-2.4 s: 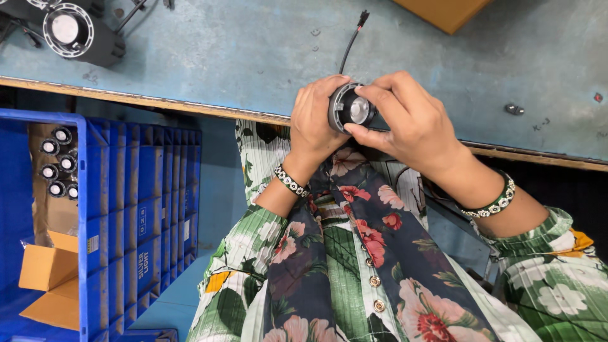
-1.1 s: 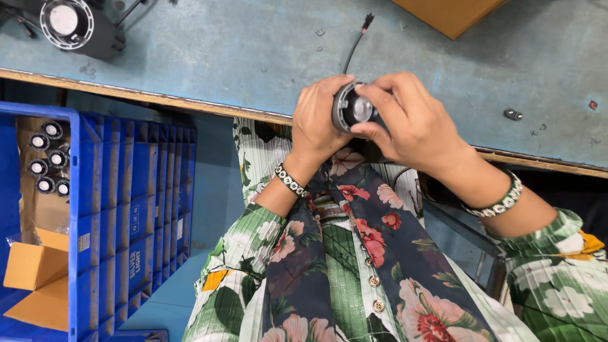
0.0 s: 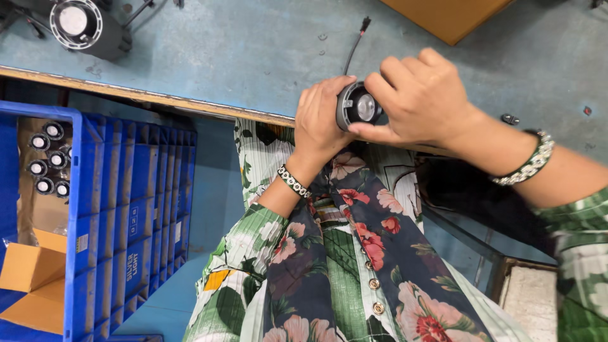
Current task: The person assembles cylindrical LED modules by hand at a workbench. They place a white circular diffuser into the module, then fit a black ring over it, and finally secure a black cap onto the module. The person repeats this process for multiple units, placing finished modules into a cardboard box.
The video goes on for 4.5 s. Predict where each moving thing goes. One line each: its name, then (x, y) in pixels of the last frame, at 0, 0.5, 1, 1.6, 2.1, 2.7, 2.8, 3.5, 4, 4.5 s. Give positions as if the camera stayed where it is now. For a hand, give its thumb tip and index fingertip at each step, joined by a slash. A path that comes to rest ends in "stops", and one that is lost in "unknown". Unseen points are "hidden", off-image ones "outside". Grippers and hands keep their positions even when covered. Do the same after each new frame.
grey cylindrical LED module with cable: (353, 106) (356, 108) (358, 107) (370, 108) (379, 113) (384, 106) (383, 105) (365, 95) stops
black plastic ring: hidden hidden hidden hidden hidden outside outside (389, 93) (381, 97) (379, 98)
left hand: (365, 114)/(349, 75) (362, 111)/(351, 77) (363, 112)/(351, 77) (372, 120)/(362, 78) (380, 128)/(371, 84) (392, 122)/(374, 81) (390, 123)/(375, 79) (378, 109)/(362, 64) stops
right hand: (354, 127)/(388, 91) (353, 115)/(389, 99) (355, 116)/(385, 89) outside outside outside outside (394, 115)/(391, 72) (387, 123)/(379, 80) (382, 124)/(376, 81)

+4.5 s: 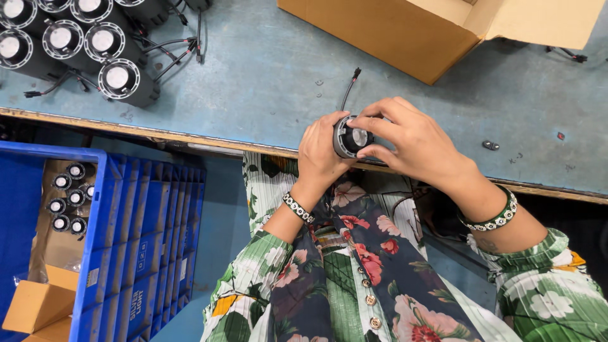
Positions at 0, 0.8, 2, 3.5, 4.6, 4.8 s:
right hand: (364, 157)/(355, 123) (366, 163)/(359, 124) (357, 161)/(357, 124) (356, 156)/(356, 124) (356, 155)/(355, 122) (350, 150)/(359, 103)

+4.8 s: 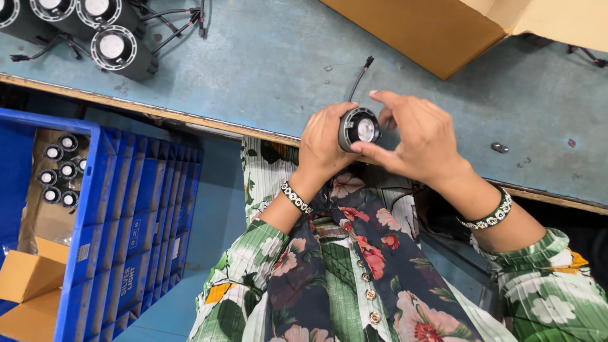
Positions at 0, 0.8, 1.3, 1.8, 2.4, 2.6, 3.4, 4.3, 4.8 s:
grey cylindrical LED module with cable: (355, 130) (354, 129) (352, 130) (353, 130) (353, 131) (354, 130) (352, 130) (361, 120) (353, 113)
black plastic ring: (364, 128) (362, 128) (361, 128) (362, 130) (362, 131) (363, 128) (361, 128) (372, 118) (363, 110)
left hand: (365, 140)/(351, 103) (366, 142)/(348, 104) (366, 142)/(349, 103) (366, 141)/(350, 103) (365, 141)/(348, 105) (364, 138)/(349, 103) (362, 140)/(347, 103) (364, 137)/(362, 91) (365, 126)/(350, 88)
right hand: (358, 142)/(373, 93) (363, 148)/(372, 99) (358, 145)/(363, 113) (362, 153)/(364, 114) (364, 154)/(367, 113) (351, 143)/(376, 113) (352, 147)/(376, 117) (358, 132)/(381, 99) (348, 122)/(381, 103)

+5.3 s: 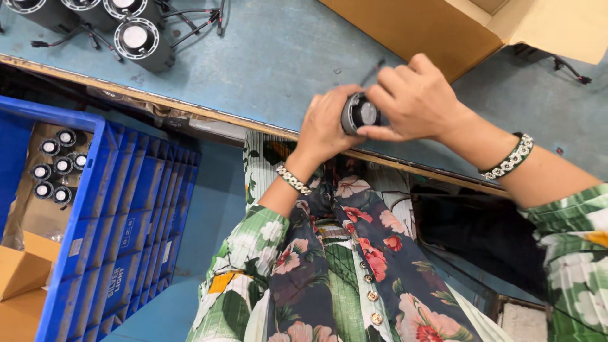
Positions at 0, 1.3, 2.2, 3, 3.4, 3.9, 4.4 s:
left hand: (365, 132)/(358, 90) (364, 128)/(355, 91) (365, 129)/(354, 91) (363, 130)/(351, 90) (363, 134)/(355, 94) (356, 123)/(346, 86) (362, 125)/(347, 88)
right hand: (358, 131)/(382, 95) (356, 126)/(380, 107) (355, 128)/(381, 104) (353, 129)/(376, 99) (359, 134)/(377, 102) (350, 123)/(377, 99) (358, 131)/(371, 98)

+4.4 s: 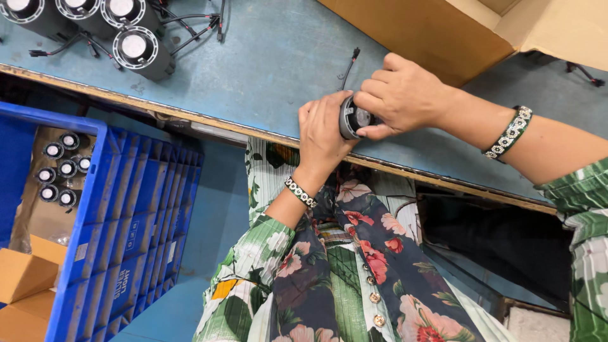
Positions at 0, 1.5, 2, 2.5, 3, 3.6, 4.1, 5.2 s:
grey cylindrical LED module with cable: (354, 117) (358, 117) (358, 117) (355, 114) (356, 122) (353, 118) (352, 131) (347, 123)
black plastic ring: (363, 115) (367, 116) (367, 114) (363, 111) (365, 119) (362, 115) (360, 131) (355, 120)
left hand: (362, 128)/(347, 91) (365, 134)/(349, 93) (365, 128)/(350, 91) (364, 128)/(348, 90) (363, 139)/(356, 100) (361, 131)/(348, 95) (363, 147)/(355, 105) (358, 142)/(348, 98)
right hand: (359, 134)/(371, 101) (366, 136)/(371, 98) (360, 132)/(375, 103) (356, 129)/(377, 103) (360, 136)/(376, 106) (350, 130)/(375, 106) (348, 134)/(368, 115) (345, 138)/(369, 103)

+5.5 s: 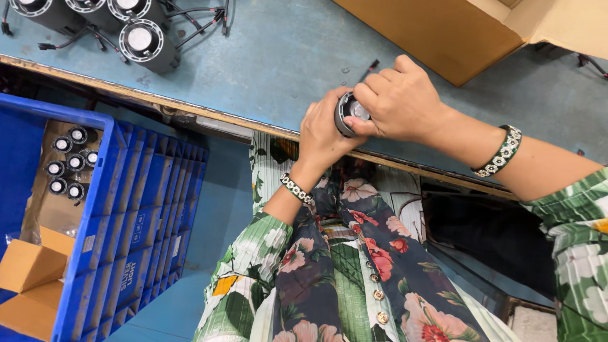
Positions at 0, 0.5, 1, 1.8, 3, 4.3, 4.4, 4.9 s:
grey cylindrical LED module with cable: (351, 114) (342, 100) (349, 115) (352, 115) (352, 114) outside stops
black plastic ring: (359, 111) (349, 97) (357, 112) (360, 111) (357, 112) outside stops
left hand: (364, 130)/(348, 90) (353, 104)/(333, 77) (357, 134)/(350, 92) (360, 132)/(349, 91) (362, 131)/(351, 84) (367, 129)/(370, 116) (368, 129)/(370, 117) (370, 132)/(370, 122)
right hand: (346, 120)/(372, 98) (333, 103)/(365, 91) (344, 125)/(363, 93) (350, 123)/(365, 99) (374, 138)/(400, 106) (562, 124)/(588, 111) (550, 119)/(572, 109) (529, 65)/(558, 46)

